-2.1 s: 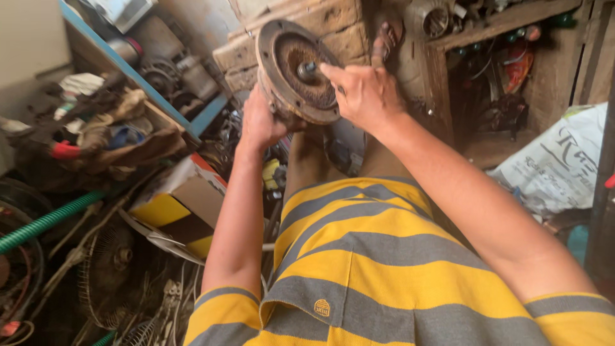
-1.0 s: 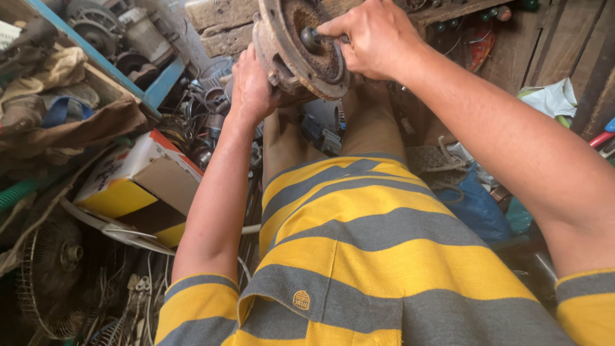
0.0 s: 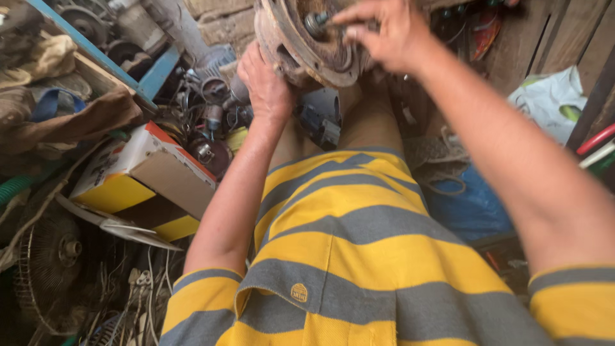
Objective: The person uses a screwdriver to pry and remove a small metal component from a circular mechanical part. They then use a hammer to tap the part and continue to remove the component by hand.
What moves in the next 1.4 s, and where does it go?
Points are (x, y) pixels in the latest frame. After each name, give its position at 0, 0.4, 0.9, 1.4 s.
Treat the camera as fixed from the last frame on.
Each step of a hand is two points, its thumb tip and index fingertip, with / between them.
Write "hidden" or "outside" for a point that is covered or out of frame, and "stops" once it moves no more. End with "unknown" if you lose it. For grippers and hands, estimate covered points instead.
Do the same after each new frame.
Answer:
dark brown rag: (370, 53) (375, 26) (358, 66) (368, 62)
right hand: (354, 32)/(342, 16) (344, 50)/(330, 33) (337, 36)/(328, 29) (338, 29)/(325, 27)

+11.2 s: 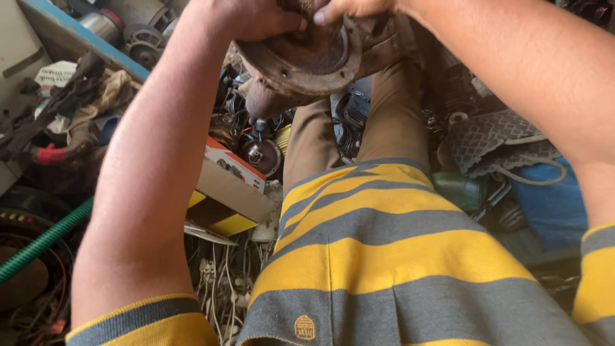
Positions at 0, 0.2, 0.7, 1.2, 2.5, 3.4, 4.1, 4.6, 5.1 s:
rusty circular pump housing with shaft: (300, 43) (299, 46) (296, 45) (298, 35) (279, 34) (231, 26) (297, 22) (299, 28) (302, 22)
thin metal pick: hidden hidden (314, 35) (317, 33) (297, 34) hidden (313, 8) (318, 8) (323, 7)
left hand: (303, 27)/(297, 9) (304, 26)/(299, 14) (305, 27)/(301, 12) outside (303, 102)/(258, 78) (266, 66)/(265, 61) (302, 55)/(269, 45) (306, 56)/(275, 32) (314, 70)/(275, 37)
right hand: (320, 25)/(317, 22) (318, 23)/(316, 21) (324, 40)/(323, 36) (327, 35)/(325, 25) (311, 39)/(306, 31) (264, 18)/(266, 27) (320, 11)/(337, 10) (327, 10)/(343, 6) (334, 15)/(341, 11)

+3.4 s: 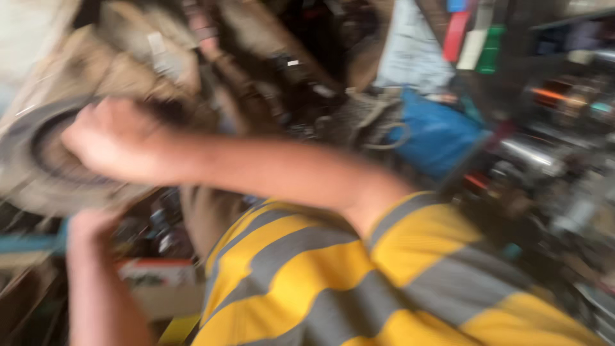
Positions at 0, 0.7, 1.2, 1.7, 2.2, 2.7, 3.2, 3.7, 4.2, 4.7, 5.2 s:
rusty circular pump housing with shaft: (62, 159) (129, 125) (134, 129) (135, 122) (139, 121) (140, 121) (114, 128) (71, 137) (63, 120) (39, 127) (47, 121)
thin metal pick: hidden (135, 110) (140, 107) (145, 105) (149, 102) (109, 75) hidden hidden hidden hidden hidden
left hand: (127, 169)/(125, 164) (155, 145)/(118, 152) (159, 145)/(116, 139) (175, 151)/(120, 142) (169, 150)/(120, 148) (167, 145)/(124, 151) (123, 145)/(104, 145) (113, 152)/(73, 161) (121, 152)/(47, 151) (100, 160)/(55, 174) (101, 157)/(66, 168)
right hand: (93, 137)/(101, 143) (142, 110)/(158, 102) (156, 99)/(169, 90) (156, 109)/(160, 103) (152, 96)/(166, 98) (114, 92)/(123, 81) outside unknown

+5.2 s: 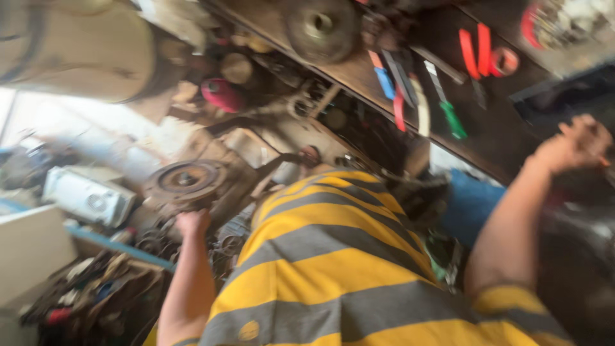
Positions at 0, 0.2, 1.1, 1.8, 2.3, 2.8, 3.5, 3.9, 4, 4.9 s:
rusty circular pump housing with shaft: (184, 183) (190, 182) (210, 167) (205, 185) (215, 190) (216, 199) (210, 210) (214, 203) (214, 202) (217, 198)
flat metal prying blade: hidden hidden hidden hidden hidden hidden hidden (257, 134) (215, 165) hidden
left hand: (205, 208)/(187, 214) (210, 207)/(190, 212) (227, 190)/(200, 187) (218, 196)/(206, 194) (226, 204)/(214, 201) (213, 211)/(214, 213) (205, 224)/(212, 218) (228, 216)/(206, 206) (222, 212)/(202, 206) (227, 214)/(219, 211)
right hand: (595, 106)/(594, 109) (503, 90)/(503, 92) (206, 145)/(211, 135) (202, 175)/(199, 168) (202, 183)/(203, 176) (192, 184)/(192, 173) unknown

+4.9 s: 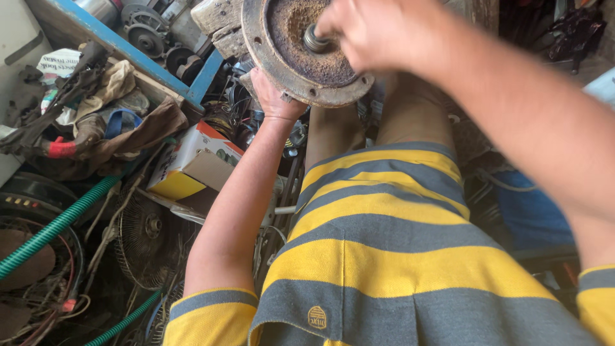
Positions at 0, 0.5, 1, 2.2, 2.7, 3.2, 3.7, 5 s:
rusty circular pump housing with shaft: (307, 42) (312, 47) (306, 50) (316, 58) (298, 50) (286, 50) (290, 56) (300, 56)
flat metal prying blade: hidden hidden hidden (351, 58) (324, 47) (306, 51) (303, 51) (321, 42)
left hand: (310, 75)/(300, 63) (313, 79)/(301, 64) (315, 85)/(304, 74) (319, 95)/(309, 70) (307, 94)/(300, 77) (235, 59)/(208, 9) (288, 47)/(295, 25) (300, 44)/(300, 26)
right hand: (343, 34)/(323, 31) (332, 39)/(325, 34) (317, 68)/(321, 69) (343, 66)/(330, 58) (339, 61)/(311, 54) (323, 65)/(301, 58) (325, 66)/(304, 58) (331, 38)/(321, 39)

